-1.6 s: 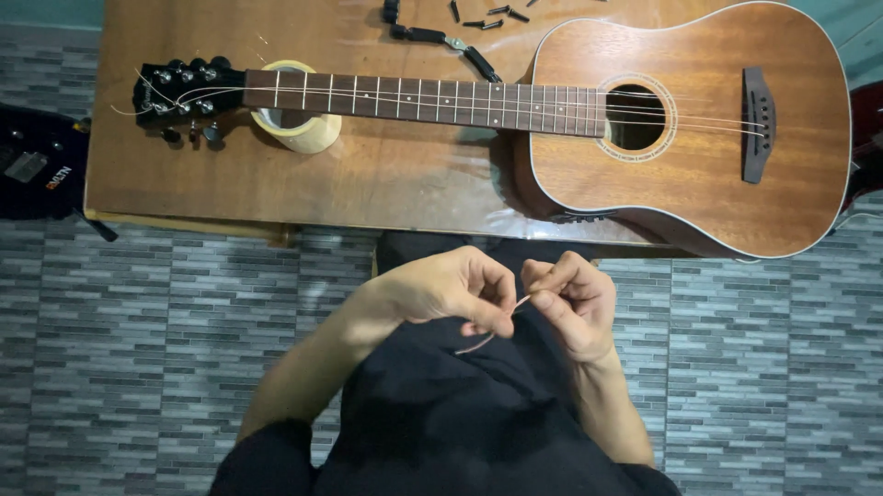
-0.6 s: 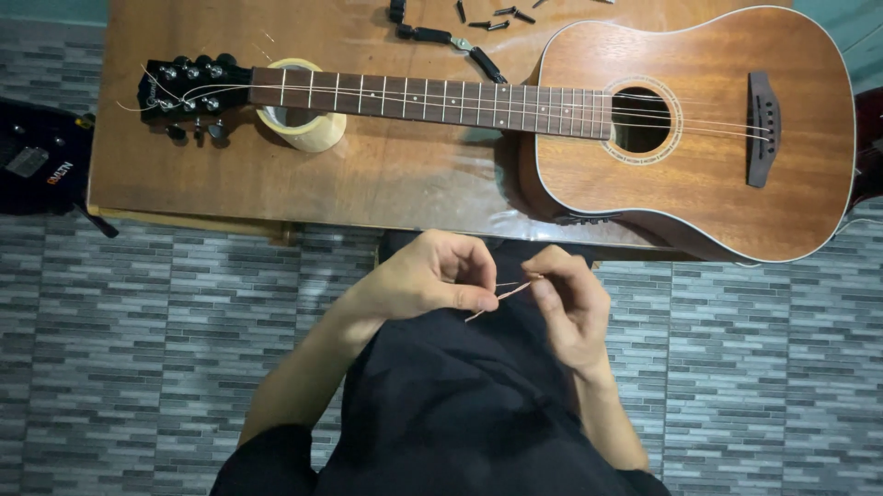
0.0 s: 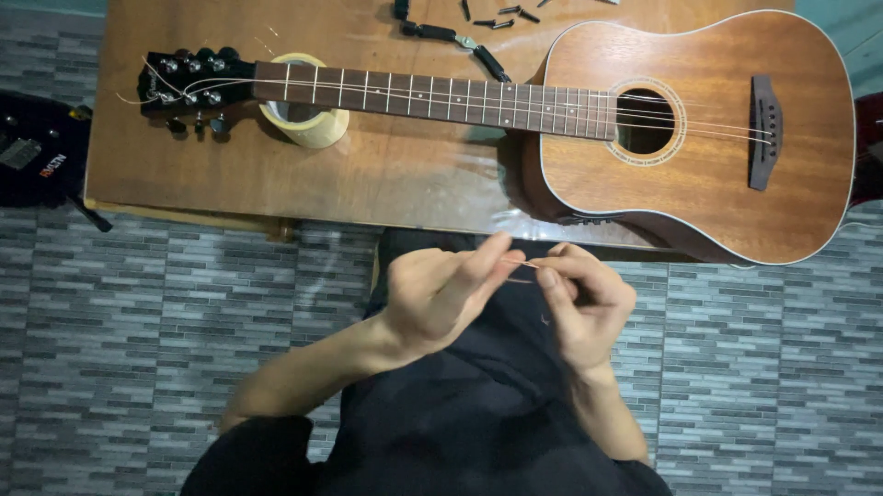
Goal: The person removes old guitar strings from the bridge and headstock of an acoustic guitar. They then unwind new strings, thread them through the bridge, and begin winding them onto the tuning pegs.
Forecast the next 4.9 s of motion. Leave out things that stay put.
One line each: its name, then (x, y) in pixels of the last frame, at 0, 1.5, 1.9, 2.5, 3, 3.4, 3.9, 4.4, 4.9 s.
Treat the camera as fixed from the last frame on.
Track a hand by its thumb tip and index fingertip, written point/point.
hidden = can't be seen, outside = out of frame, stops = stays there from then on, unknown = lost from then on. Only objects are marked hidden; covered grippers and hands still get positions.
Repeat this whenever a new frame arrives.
bronze guitar string: (524, 269) (507, 268) (507, 281) (508, 290) (505, 284) (514, 313) (514, 307) (501, 318) (495, 326)
left hand: (510, 257)/(511, 233) (501, 253)/(515, 237) (496, 247)/(510, 272) (502, 292)/(473, 290) (506, 255)/(511, 252) (512, 301)/(528, 301) (499, 291)/(501, 296) (490, 272)/(507, 266) (507, 289)/(515, 282)
right hand: (540, 266)/(529, 264) (530, 253)/(529, 251) (527, 270)/(531, 266) (504, 280)/(499, 275) (518, 265)/(510, 256) (533, 292)/(528, 289) (516, 292)/(515, 305) (513, 275)/(518, 273) (515, 293)/(515, 293)

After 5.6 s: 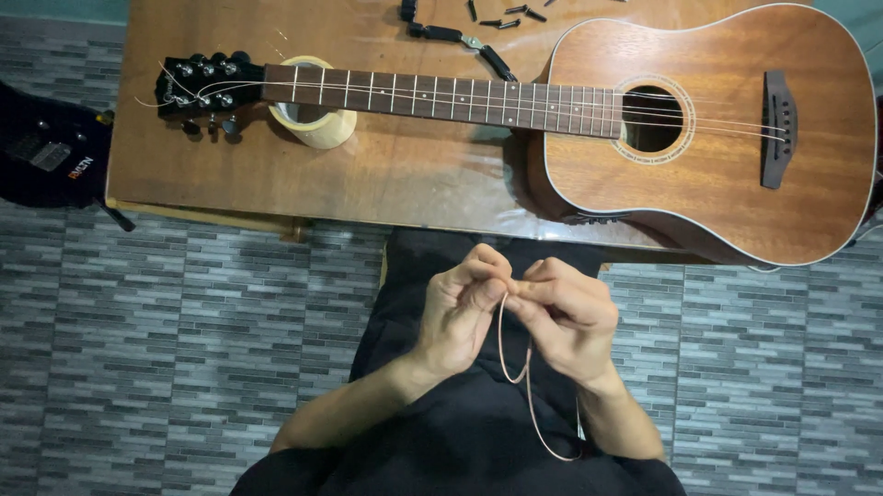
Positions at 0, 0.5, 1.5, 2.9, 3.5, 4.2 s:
bronze guitar string: (513, 351) (506, 326) (504, 265) (518, 274) (496, 269) (502, 277)
left hand: (499, 279)/(511, 284) (507, 291)/(516, 291) (498, 275)/(478, 291) (501, 244)/(499, 265) (497, 242)/(497, 267) (504, 234)/(507, 267)
right hand: (504, 292)/(503, 290) (509, 281)/(507, 277) (519, 284)/(514, 284) (533, 227)/(519, 242) (510, 281)/(491, 277) (528, 230)/(527, 224)

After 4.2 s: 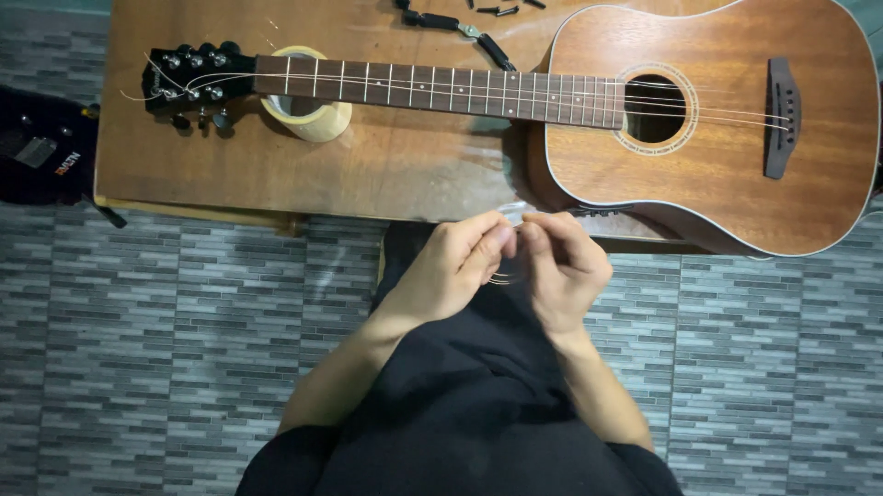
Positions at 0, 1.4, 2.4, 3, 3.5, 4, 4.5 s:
bronze guitar string: (504, 270) (509, 274) (505, 280) (520, 278) (538, 269) (522, 258) (520, 273)
left hand: (506, 227)/(508, 260) (508, 223)/(496, 272) (515, 231)/(508, 278) (518, 228)/(512, 271) (528, 250)/(513, 287) (517, 227)/(513, 264) (518, 244)/(497, 277)
right hand: (529, 222)/(528, 216) (525, 240)/(520, 231) (528, 258)/(520, 240) (552, 278)/(582, 255) (531, 271)/(512, 270) (540, 246)/(592, 233) (515, 278)/(514, 270)

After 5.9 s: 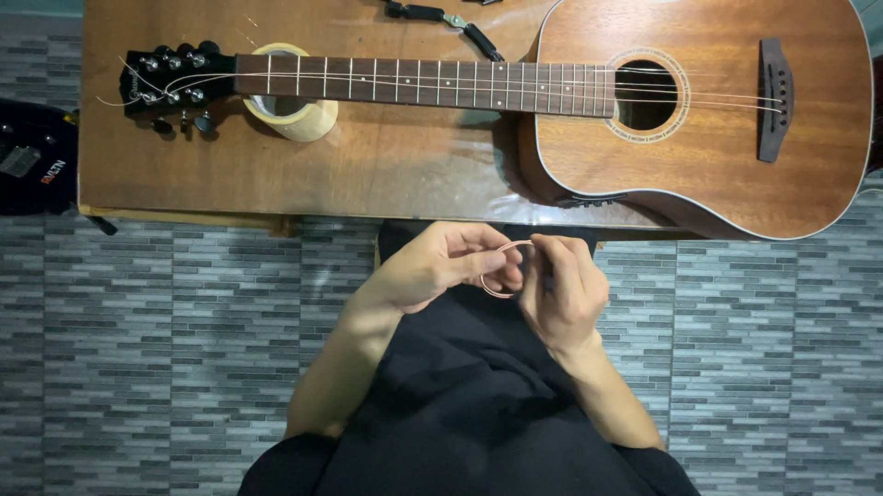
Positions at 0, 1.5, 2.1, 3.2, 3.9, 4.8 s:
bronze guitar string: (508, 267) (503, 263) (514, 291) (505, 266) (501, 262) (476, 205)
left hand: (505, 258)/(520, 256) (506, 236)/(501, 253) (512, 251)/(505, 289) (495, 238)/(494, 210) (501, 234)/(489, 237) (458, 211)/(466, 203)
right hand: (538, 244)/(533, 234) (529, 259)/(522, 244) (518, 296)/(527, 284) (537, 246)/(533, 236) (523, 245)/(520, 232) (520, 217)/(525, 200)

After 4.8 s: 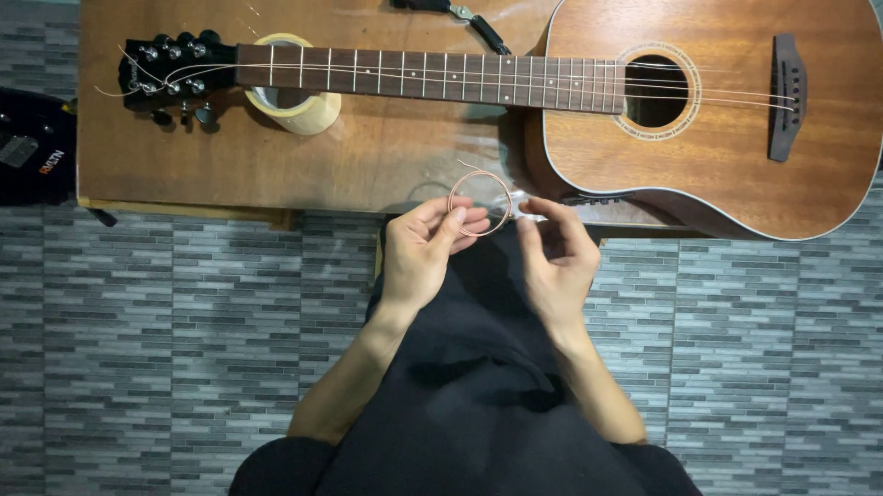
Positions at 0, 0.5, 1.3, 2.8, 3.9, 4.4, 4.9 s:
bronze guitar string: (480, 203) (402, 178) (374, 152) (350, 147) stops
left hand: (463, 209)/(470, 201) (392, 174)/(387, 167) (391, 170)/(386, 165) (249, 140)/(246, 133) (150, 82)/(147, 78) (153, 82)/(145, 78) (158, 83)/(153, 76)
right hand: (525, 216)/(531, 198) (480, 238)/(476, 229) (474, 250)/(467, 245) (675, 95)/(677, 109) (199, 60)/(209, 66) (190, 84)/(176, 63) (181, 89)/(175, 89)

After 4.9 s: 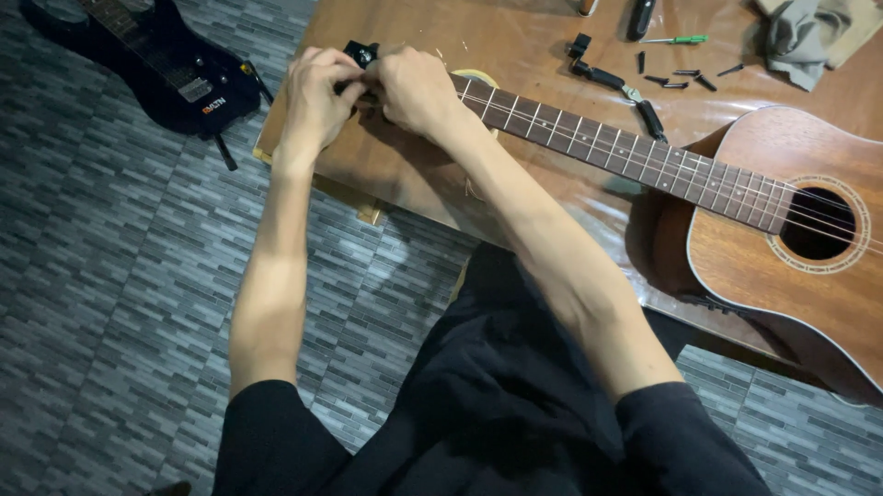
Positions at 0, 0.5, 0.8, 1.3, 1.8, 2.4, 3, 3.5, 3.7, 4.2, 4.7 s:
thin bronze guitar string: (621, 150) (628, 143) (696, 157) (806, 232) (711, 257) (691, 251) (722, 271) (748, 289) (715, 272) (709, 270) (707, 271)
left hand: (367, 83)/(365, 76) (376, 89)/(381, 69) (439, 82)/(435, 78) (697, 325)/(704, 316) (625, 358)/(635, 356) (624, 350)/(620, 356) (656, 378)/(683, 378) (649, 373)/(674, 374) (645, 357)/(677, 377) (671, 389)/(681, 369) (664, 377)/(668, 365)
right hand: (380, 92)/(375, 91) (394, 76)/(398, 86) (443, 79)/(440, 81) (692, 329)/(683, 320) (641, 363)/(630, 348) (653, 376)/(639, 352) (661, 380)/(660, 383) (677, 372)/(657, 367) (667, 371)/(650, 377) (661, 372)/(659, 379) (653, 371)/(656, 371)

